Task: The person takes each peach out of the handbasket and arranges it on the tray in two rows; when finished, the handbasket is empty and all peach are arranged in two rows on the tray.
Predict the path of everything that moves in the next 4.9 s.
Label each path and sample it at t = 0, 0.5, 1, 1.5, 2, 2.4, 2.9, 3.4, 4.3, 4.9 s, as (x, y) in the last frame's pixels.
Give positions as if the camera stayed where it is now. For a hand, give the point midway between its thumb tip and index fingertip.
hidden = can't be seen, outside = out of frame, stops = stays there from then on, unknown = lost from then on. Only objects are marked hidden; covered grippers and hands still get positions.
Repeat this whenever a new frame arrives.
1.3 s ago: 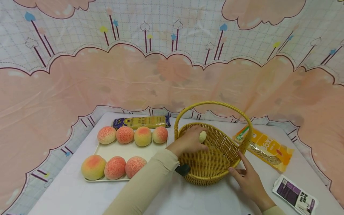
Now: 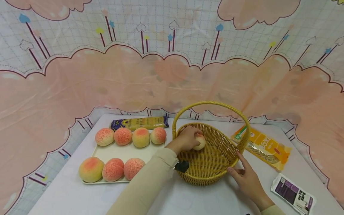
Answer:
pale pink peach: (198, 142) (199, 145) (200, 147) (201, 148) (205, 148) (205, 150) (200, 157) (180, 160) (157, 155) (155, 158)
left hand: (197, 138) (197, 140) (199, 145) (199, 146) (204, 146) (205, 148) (199, 155) (177, 156) (154, 152) (153, 156)

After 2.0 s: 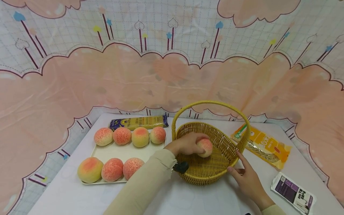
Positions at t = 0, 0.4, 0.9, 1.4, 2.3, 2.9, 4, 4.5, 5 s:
pale pink peach: (204, 148) (205, 150) (200, 157) (179, 160) (156, 155) (155, 158) (156, 166) stops
left hand: (204, 146) (205, 148) (199, 155) (177, 156) (153, 152) (152, 155) (154, 163) stops

